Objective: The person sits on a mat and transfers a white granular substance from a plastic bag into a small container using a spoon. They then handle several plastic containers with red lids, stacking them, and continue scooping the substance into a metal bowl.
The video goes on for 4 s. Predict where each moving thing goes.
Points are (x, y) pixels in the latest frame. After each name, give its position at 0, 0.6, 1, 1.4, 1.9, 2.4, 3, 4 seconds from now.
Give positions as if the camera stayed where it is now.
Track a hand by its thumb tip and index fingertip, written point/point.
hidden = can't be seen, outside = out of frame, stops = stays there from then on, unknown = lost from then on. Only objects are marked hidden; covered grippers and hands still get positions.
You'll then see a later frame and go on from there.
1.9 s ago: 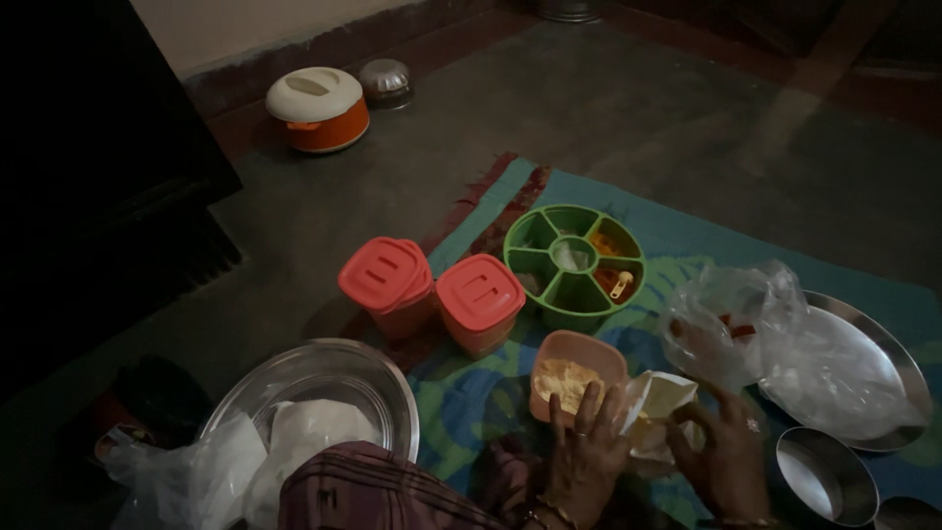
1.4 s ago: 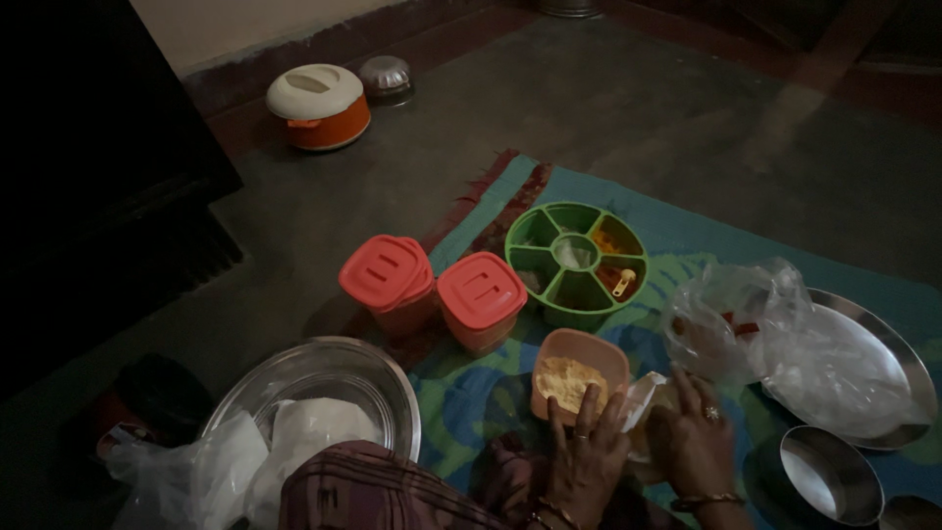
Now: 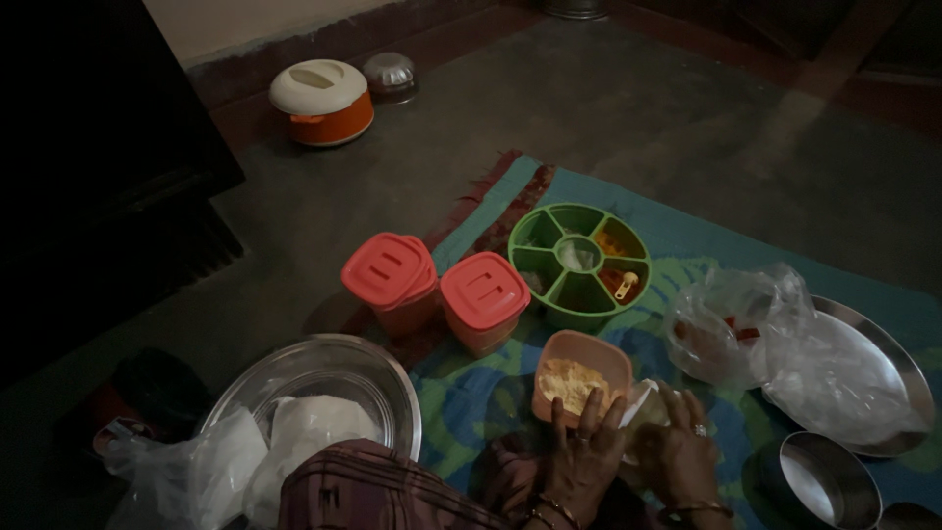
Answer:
small yellow plastic spoon: hidden (660, 421) (673, 420) (657, 375) (617, 378) (614, 381) (626, 376) hidden
right hand: (641, 453)/(642, 439) (669, 418)/(678, 417) (701, 411)/(713, 409) (690, 374)/(715, 360) (649, 403)/(657, 390) (649, 407)/(654, 400) (662, 405)/(668, 394) (646, 437)/(644, 433)

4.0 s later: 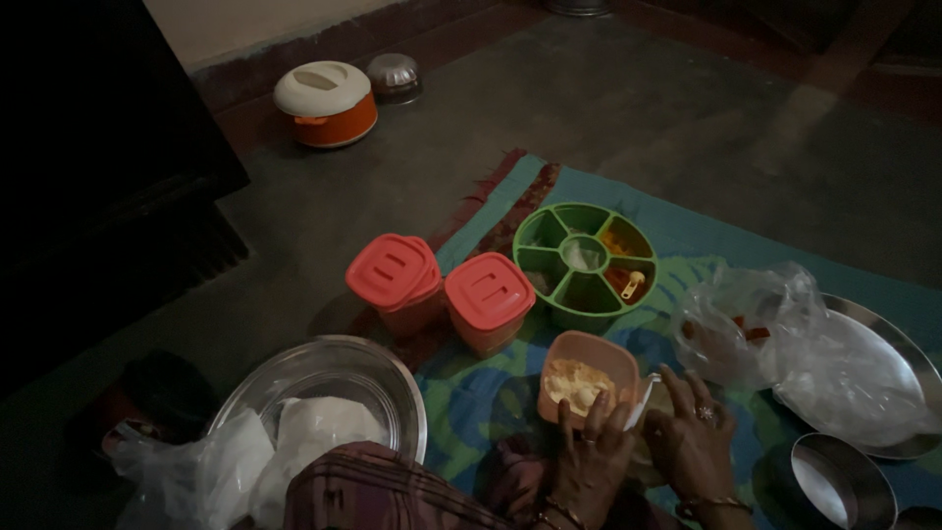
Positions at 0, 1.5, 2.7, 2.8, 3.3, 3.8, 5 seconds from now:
small yellow plastic spoon: hidden hidden (679, 390) (666, 378) (620, 380) (620, 376) (680, 422)
white powder packet with plastic liner: (648, 417) (646, 418) (663, 425) (664, 425) (652, 432) (657, 429) (671, 427)
left hand: (627, 445)/(625, 432) (626, 446)/(620, 443) (621, 445)/(619, 435) (623, 443)/(620, 433) (619, 438)/(621, 428) (625, 449)/(626, 434) (651, 488)/(633, 439)
right hand: (648, 436)/(646, 432) (646, 450)/(645, 445) (713, 387)/(721, 388) (702, 378)/(711, 378) (649, 396)/(656, 389) (653, 407)/(658, 400) (712, 437)/(722, 425)

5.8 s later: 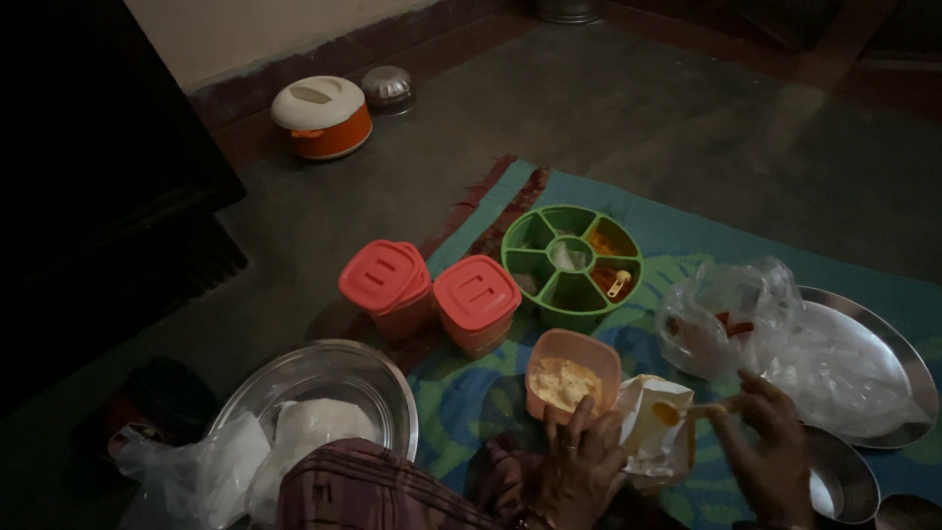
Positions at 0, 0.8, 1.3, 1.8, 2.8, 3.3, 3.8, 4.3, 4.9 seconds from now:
small yellow plastic spoon: (686, 412) (603, 373) (571, 340) (485, 284) (472, 294) stops
white powder packet with plastic liner: (656, 428) (647, 433) (657, 436) (650, 414) (649, 423) (660, 416) (671, 424) (683, 447) (673, 450)
left hand: (622, 477)/(614, 458) (625, 455)/(616, 429) (626, 453)/(620, 435) (619, 452)/(613, 435) (626, 450)/(615, 446) (661, 473)/(644, 470) (662, 466)/(657, 466) (668, 489)/(655, 493) (664, 499)/(648, 506)
right hand: (718, 420)/(727, 409) (626, 367)/(632, 358) (578, 332)/(580, 322) (485, 299)/(481, 296) (681, 375)/(688, 351) (688, 413)/(707, 402) (683, 408)/(697, 379) (704, 403)/(712, 386) (702, 419)/(708, 387)

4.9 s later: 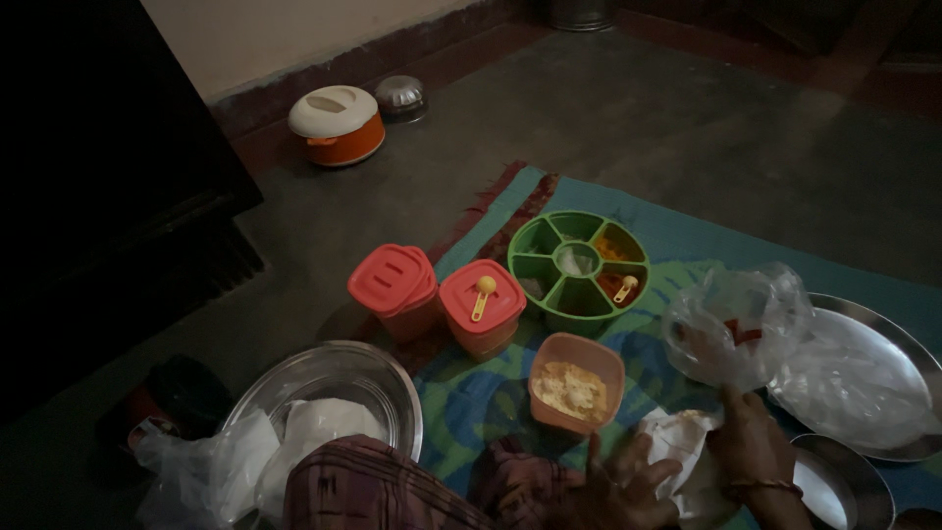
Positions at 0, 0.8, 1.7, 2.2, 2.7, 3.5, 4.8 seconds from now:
white powder packet with plastic liner: (683, 456) (696, 413) (697, 396) (719, 401) (718, 416) (731, 406) (728, 386)
left hand: (673, 506)/(656, 512) (692, 483)/(692, 472) (682, 441)/(686, 431) (666, 467)/(649, 444) (674, 453)/(646, 443) (647, 447)/(640, 451) (647, 438)/(655, 419)
right hand: (714, 426)/(720, 394) (745, 400)/(753, 383) (699, 444)/(697, 422) (713, 402)/(736, 401) (715, 398)/(735, 406) (724, 398)/(745, 404) (715, 405)/(713, 364)

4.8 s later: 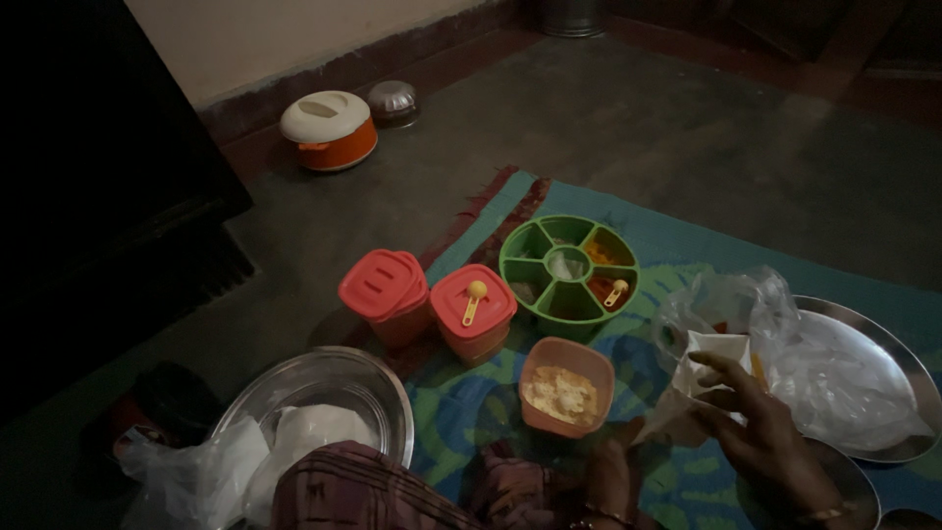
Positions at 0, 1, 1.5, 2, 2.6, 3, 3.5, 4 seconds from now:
white powder packet with plastic liner: (711, 387) (706, 392) (712, 381) (702, 396) (694, 385) (688, 381) (699, 373) (699, 373)
left hand: (633, 440)/(642, 421) (635, 437)/(642, 416) (620, 423)/(609, 392) (654, 444)/(643, 409) (653, 397)/(642, 399) (654, 394)/(642, 398) (640, 381)/(633, 391) (657, 386)/(639, 371)
right hand: (697, 407)/(696, 365) (763, 396)/(757, 363) (788, 376)/(789, 364) (776, 391)/(781, 366) (755, 386)/(762, 353) (707, 425)/(685, 404) (714, 422)/(713, 403) (727, 398)/(729, 395)

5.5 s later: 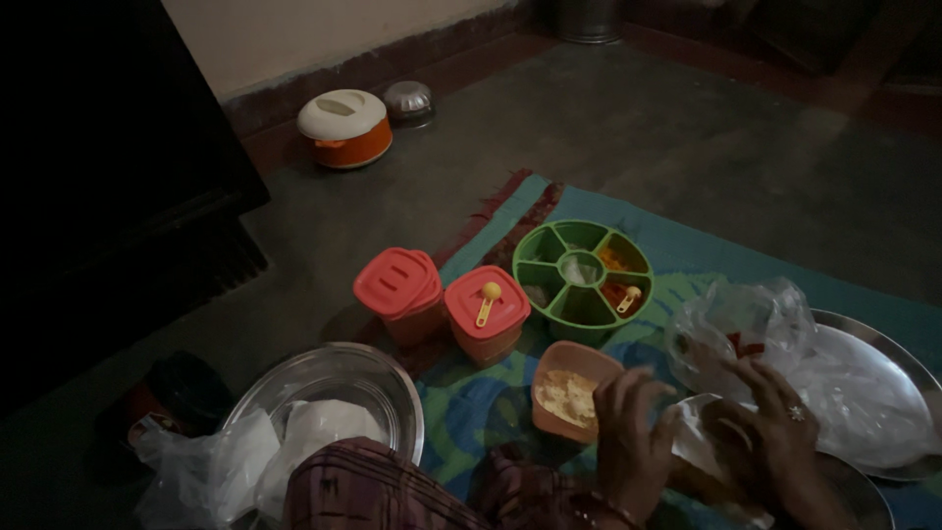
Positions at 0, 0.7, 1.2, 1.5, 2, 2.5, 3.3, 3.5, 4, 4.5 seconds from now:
white powder packet with plastic liner: (712, 449) (716, 433) (717, 410) (717, 409) (736, 414) (738, 421) (728, 423) (719, 411) (696, 360) (674, 332)
left hand: (674, 403)/(666, 398) (651, 429)/(655, 424) (671, 441)/(689, 404) (669, 439)/(680, 421) (685, 444)/(692, 426) (695, 469)/(691, 421) (676, 474)/(679, 462) (647, 461)/(651, 436) (632, 407)/(614, 386) (615, 378)/(603, 400)
right hand: (710, 424)/(709, 406) (717, 426)/(714, 402) (705, 426)/(708, 409) (693, 438)/(700, 411) (761, 396)/(778, 372) (789, 404)/(794, 377) (777, 403)/(776, 369) (755, 384)/(759, 359) (710, 353)/(713, 328) (676, 337)/(674, 310)

